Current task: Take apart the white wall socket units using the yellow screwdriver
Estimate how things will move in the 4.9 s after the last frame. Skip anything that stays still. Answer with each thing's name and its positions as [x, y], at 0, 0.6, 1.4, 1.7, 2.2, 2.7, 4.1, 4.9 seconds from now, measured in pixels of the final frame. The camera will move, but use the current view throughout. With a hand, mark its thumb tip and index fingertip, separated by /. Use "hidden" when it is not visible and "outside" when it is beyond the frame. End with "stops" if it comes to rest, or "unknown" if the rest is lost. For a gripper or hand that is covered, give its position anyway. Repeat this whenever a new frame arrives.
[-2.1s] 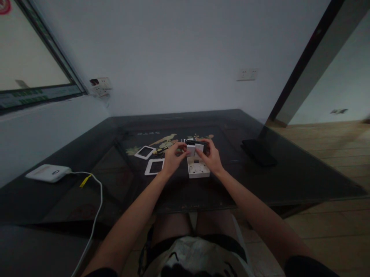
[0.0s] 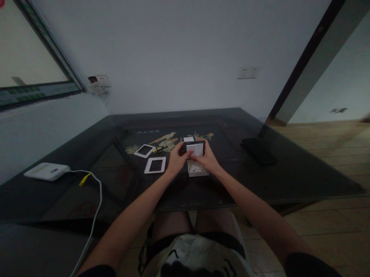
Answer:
black-framed wall switch module: [195, 150] [194, 150] [192, 150] [194, 149] [179, 145] hidden [137, 164] [137, 164]
white switch rocker: [191, 150] [190, 150] [188, 150] [190, 150] [177, 146] hidden hidden hidden
white square mounting box: [198, 168] [198, 168] [198, 168] [198, 168] [198, 168] [198, 168] [198, 168] [152, 140]
left hand: [193, 150]/[190, 145] [193, 149]/[190, 146] [196, 155]/[189, 137] [198, 160]/[194, 139] [184, 153]/[179, 136] unknown
right hand: [190, 156]/[196, 141] [191, 155]/[195, 142] [194, 149]/[193, 141] [195, 148]/[195, 142] [201, 142]/[197, 142] [197, 147]/[196, 149] [203, 150]/[202, 152] [198, 153]/[197, 155]

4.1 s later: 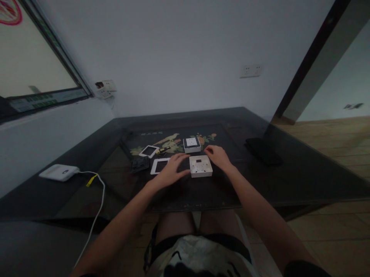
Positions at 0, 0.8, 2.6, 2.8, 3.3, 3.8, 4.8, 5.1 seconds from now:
white square mounting box: [201, 165] [155, 141] [155, 145] stops
white wall socket unit with back box: [192, 144] [192, 144] [195, 143] [199, 152] [186, 159] [185, 163] [198, 161] [197, 161]
yellow and black screwdriver: [165, 151] [165, 151] [165, 151] [165, 151] [165, 151] [188, 146] [221, 138] [209, 137]
left hand: [187, 170]/[188, 156] [158, 144]/[154, 136] [192, 151]/[189, 139] [197, 162]/[191, 147] [198, 167]/[196, 153] stops
right hand: [205, 151]/[204, 153] [200, 153]/[200, 155] [201, 149]/[201, 142] [206, 141]/[203, 138] unknown

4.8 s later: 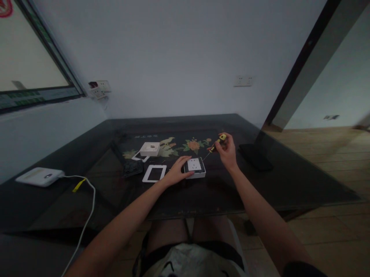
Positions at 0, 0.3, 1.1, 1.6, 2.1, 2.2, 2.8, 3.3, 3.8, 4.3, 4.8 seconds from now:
yellow and black screwdriver: [217, 144] [205, 143] [203, 143] [202, 143] [203, 143] [203, 142] [201, 141] [202, 143] stops
right hand: [215, 143]/[219, 136] [203, 145]/[201, 133] [197, 135]/[201, 135] [200, 138]/[196, 136] [200, 134]/[196, 133] [198, 135]/[198, 133] [197, 137]/[198, 132] [197, 138]/[200, 136] stops

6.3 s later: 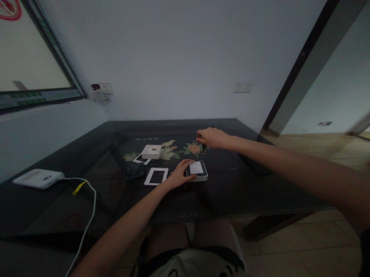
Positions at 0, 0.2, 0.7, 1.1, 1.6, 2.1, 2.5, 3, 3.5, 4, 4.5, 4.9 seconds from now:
right hand: [198, 141]/[199, 139] [203, 149]/[197, 142] [204, 150]/[201, 146] [207, 149]/[200, 146] [206, 149]/[200, 146] [205, 150]/[199, 146] [204, 150]/[197, 146] [201, 150]/[196, 145] [204, 151]/[199, 147] [205, 152]/[198, 148] [202, 150]/[198, 146] [205, 149]/[196, 145]

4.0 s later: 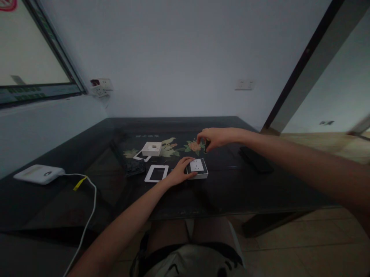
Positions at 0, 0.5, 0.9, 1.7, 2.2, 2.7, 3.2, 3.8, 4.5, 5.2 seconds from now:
yellow and black screwdriver: [206, 145] [206, 145] [203, 145] [196, 145] [183, 140] [184, 145] [184, 146] [191, 146] stops
left hand: [196, 174]/[197, 160] [196, 173]/[197, 160] [196, 173]/[196, 160] [200, 140]/[203, 137] [186, 132]/[188, 131] [186, 138]/[188, 137] [188, 139]/[190, 138] [192, 145]/[197, 141] [191, 151]/[193, 148] [194, 145]/[192, 143]
right hand: [206, 150]/[199, 145] [203, 148]/[199, 144] [206, 146]/[197, 143] [200, 151]/[198, 147] [191, 177]/[189, 160] [191, 179]/[189, 161] [190, 178]/[188, 161] [193, 178]/[190, 159] stops

